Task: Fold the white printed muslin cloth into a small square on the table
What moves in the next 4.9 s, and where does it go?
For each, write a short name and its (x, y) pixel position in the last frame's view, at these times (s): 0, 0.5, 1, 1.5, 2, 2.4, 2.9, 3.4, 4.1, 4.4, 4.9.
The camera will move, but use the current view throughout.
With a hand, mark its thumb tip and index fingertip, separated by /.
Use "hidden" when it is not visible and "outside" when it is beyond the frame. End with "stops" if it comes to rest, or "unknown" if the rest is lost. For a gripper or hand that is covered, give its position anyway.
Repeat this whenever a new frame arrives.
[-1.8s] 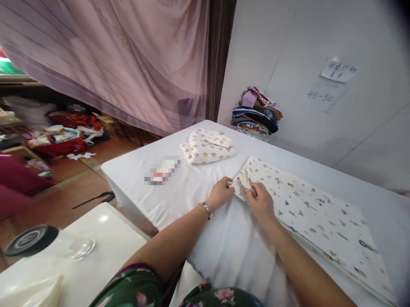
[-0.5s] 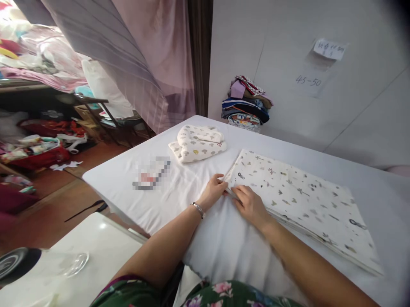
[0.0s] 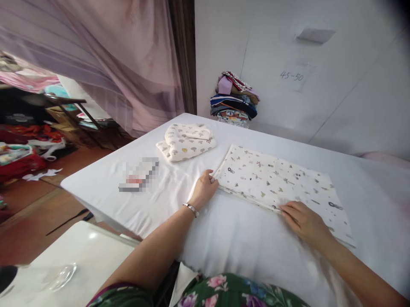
left hand: (216, 181)/(214, 172) (215, 181)/(214, 173) (247, 191)/(251, 189) (263, 201)/(259, 202) (260, 198)/(258, 203) (262, 198)/(258, 201) (247, 181)/(244, 179) (239, 166)/(235, 164) (233, 147)/(231, 149) (229, 147)/(228, 150) (231, 143)/(229, 146)
right hand: (286, 214)/(280, 210) (300, 221)/(294, 217) (289, 210)/(283, 211) (288, 208)/(284, 211) (288, 211)/(285, 214) (283, 209)/(277, 210) (286, 213)/(275, 210) (295, 199)/(288, 196) (302, 193)/(303, 183) stops

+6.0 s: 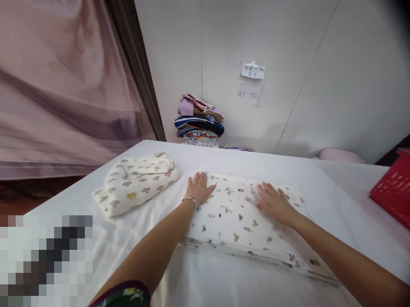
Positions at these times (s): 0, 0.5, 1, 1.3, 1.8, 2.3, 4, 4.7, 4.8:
white printed muslin cloth: (245, 215) (245, 215) (245, 215) (245, 215) (245, 215) (249, 220) (256, 223) (258, 229) (258, 228)
left hand: (214, 186)/(208, 176) (214, 185)/(207, 176) (214, 184)/(208, 175) (214, 184)/(208, 175) (217, 204)/(214, 194) (207, 245)/(209, 227) (186, 245)/(193, 227) (181, 246)/(190, 230) (183, 250)/(189, 230)
right hand: (257, 201)/(258, 189) (243, 186)/(246, 177) (274, 188)/(278, 182) (282, 199)/(283, 191) (338, 276)/(329, 251) (354, 293)/(334, 268) unknown

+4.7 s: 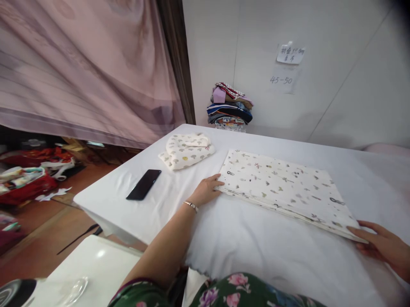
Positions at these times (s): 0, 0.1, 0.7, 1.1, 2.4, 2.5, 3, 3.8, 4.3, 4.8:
white printed muslin cloth: (282, 187) (282, 186) (280, 186) (276, 186) (275, 193) (274, 193) (272, 190) (261, 191) (260, 192) (269, 192)
left hand: (219, 192)/(225, 185) (221, 195)/(225, 184) (218, 189)/(224, 186) (218, 191)/(223, 184) (218, 190)/(212, 181) stops
right hand: (345, 230)/(354, 223) (345, 228)/(353, 222) (346, 224)/(353, 220) (344, 223)/(349, 219) (342, 225)/(346, 212) (329, 216)/(330, 202) (267, 201)/(263, 189) (265, 168)/(266, 162) (283, 173)/(285, 166) (287, 179)/(289, 173)

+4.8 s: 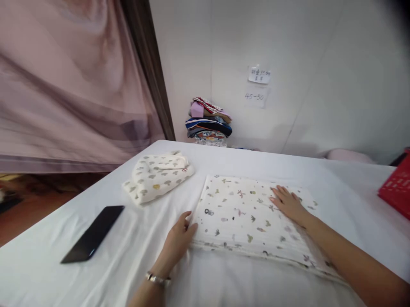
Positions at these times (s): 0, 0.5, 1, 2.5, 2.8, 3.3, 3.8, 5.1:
white printed muslin cloth: (256, 216) (261, 215) (263, 211) (265, 216) (264, 217) (266, 217) (270, 218) (269, 221)
left hand: (195, 223)/(192, 214) (196, 224)/(191, 214) (183, 232)/(181, 227) (208, 180)/(206, 182) (209, 176)/(205, 181) (209, 181)/(207, 185) (189, 233)/(191, 235) (189, 250)/(190, 247)
right hand: (272, 199)/(273, 190) (305, 222)/(304, 210) (304, 226)/(299, 210) (221, 268)/(212, 240) (221, 270)/(211, 241) (223, 266)/(212, 241) (223, 267)/(215, 241) (200, 241)/(201, 248)

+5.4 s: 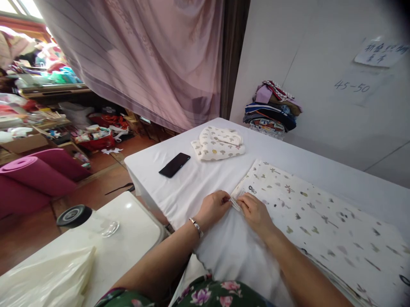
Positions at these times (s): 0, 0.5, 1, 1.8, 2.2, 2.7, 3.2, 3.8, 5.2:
left hand: (229, 203)/(230, 201) (229, 203)/(231, 202) (229, 203)/(230, 201) (228, 204)/(231, 200) (228, 205)/(231, 201) (231, 201)/(229, 198) (234, 199)/(231, 199) (233, 201)/(233, 195) (238, 194)/(234, 191)
right hand: (242, 201)/(239, 207) (237, 204)/(238, 207) (239, 203)/(238, 206) (238, 202)/(239, 206) (235, 205)/(238, 208) (244, 198)/(245, 201) (245, 199)/(247, 202) (243, 200)/(243, 201) (266, 226)/(260, 217)

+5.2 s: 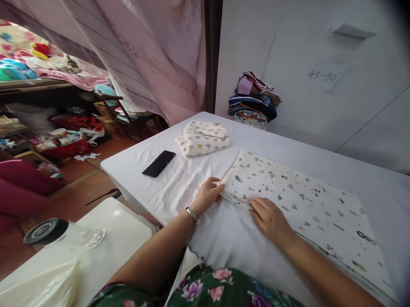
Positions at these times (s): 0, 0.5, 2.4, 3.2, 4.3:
white printed muslin cloth: (296, 200) (294, 199) (279, 193) (279, 190) (282, 192)
right hand: (252, 210)/(247, 203) (253, 213)/(246, 208) (318, 244)/(305, 231) (353, 265)/(340, 249) (390, 294)/(377, 277)

